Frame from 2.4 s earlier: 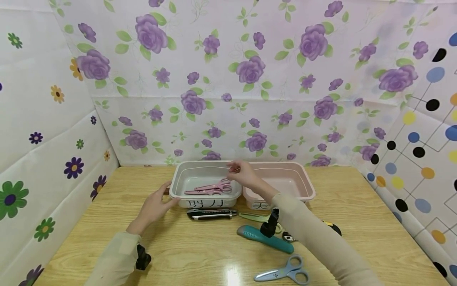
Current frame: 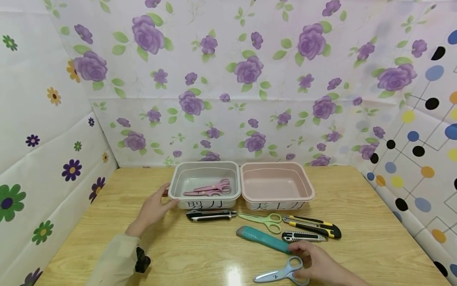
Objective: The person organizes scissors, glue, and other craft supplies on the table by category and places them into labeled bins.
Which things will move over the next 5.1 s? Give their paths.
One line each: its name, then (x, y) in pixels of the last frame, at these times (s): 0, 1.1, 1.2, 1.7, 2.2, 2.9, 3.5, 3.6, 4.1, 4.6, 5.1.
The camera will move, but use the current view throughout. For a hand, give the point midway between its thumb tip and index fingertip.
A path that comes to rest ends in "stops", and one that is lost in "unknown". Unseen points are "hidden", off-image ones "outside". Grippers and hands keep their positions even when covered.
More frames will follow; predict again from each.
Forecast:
light blue scissors: (284, 273) (284, 274) (284, 274) (283, 274) (281, 271) (275, 254) (268, 231) (267, 227) (256, 207) (248, 203) (240, 196)
right hand: (285, 256) (287, 267) (287, 268) (286, 268) (284, 265) (281, 250) (273, 227) (271, 223) (262, 207) (254, 201) (246, 194)

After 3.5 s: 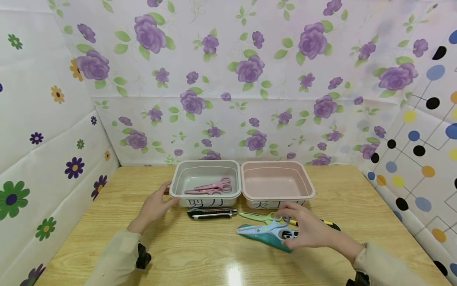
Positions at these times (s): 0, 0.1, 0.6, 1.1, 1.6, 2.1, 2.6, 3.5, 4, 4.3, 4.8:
light blue scissors: (268, 229) (267, 225) (256, 206) (249, 202) (240, 194) (237, 187) (234, 184) (225, 183) stops
right hand: (273, 225) (272, 221) (263, 205) (255, 200) (247, 193) (242, 185) (239, 183) (229, 181) (228, 181) stops

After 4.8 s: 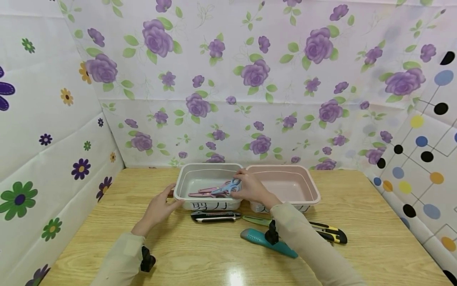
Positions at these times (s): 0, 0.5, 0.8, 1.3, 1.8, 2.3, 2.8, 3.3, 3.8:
light blue scissors: (228, 188) (225, 187) (223, 188) (220, 194) stops
right hand: (229, 184) (226, 184) (224, 183) (226, 182) (230, 180) (238, 188) (253, 198) (262, 209) (271, 216)

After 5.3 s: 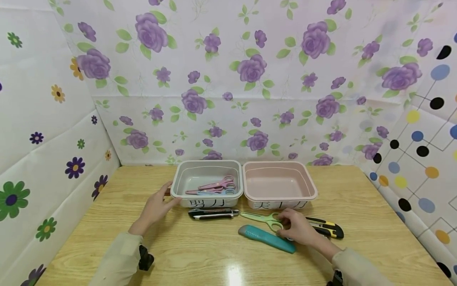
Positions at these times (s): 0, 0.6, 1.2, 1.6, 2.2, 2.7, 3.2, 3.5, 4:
light green scissors: (266, 219) (266, 219) (267, 219) (265, 218) (263, 215) (260, 210) (257, 203) (254, 196) (249, 191)
right hand: (271, 223) (270, 223) (272, 222) (271, 221) (269, 220) (267, 214) (264, 206) (261, 200) (256, 194)

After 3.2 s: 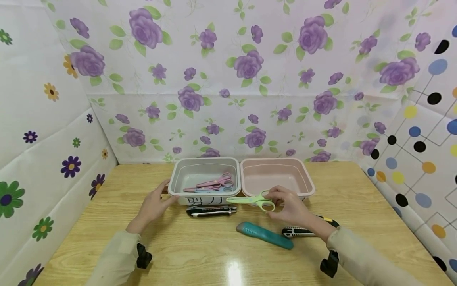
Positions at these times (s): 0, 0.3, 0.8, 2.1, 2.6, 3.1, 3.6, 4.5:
light green scissors: (254, 200) (251, 193) (247, 189) (232, 181) (225, 182) (223, 183) (221, 183) (209, 186)
right hand: (261, 203) (258, 198) (254, 191) (239, 182) (232, 183) (228, 182) (225, 181) (222, 177)

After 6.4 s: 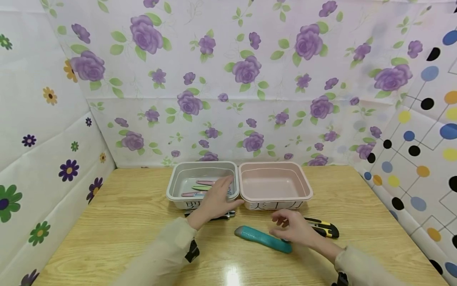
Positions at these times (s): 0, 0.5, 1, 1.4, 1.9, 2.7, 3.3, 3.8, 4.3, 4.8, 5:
teal utility knife: (263, 238) (263, 238) (262, 238) (263, 238) (262, 237) (262, 234) (261, 233) (264, 228) (270, 218) (279, 208) (284, 203)
black and white utility knife: (302, 234) (302, 234) (310, 235) (311, 240) stops
right hand: (266, 222) (270, 236) (271, 241) (273, 243) (271, 241) (271, 237) (269, 234) (273, 228) (280, 220) (290, 210) (294, 205)

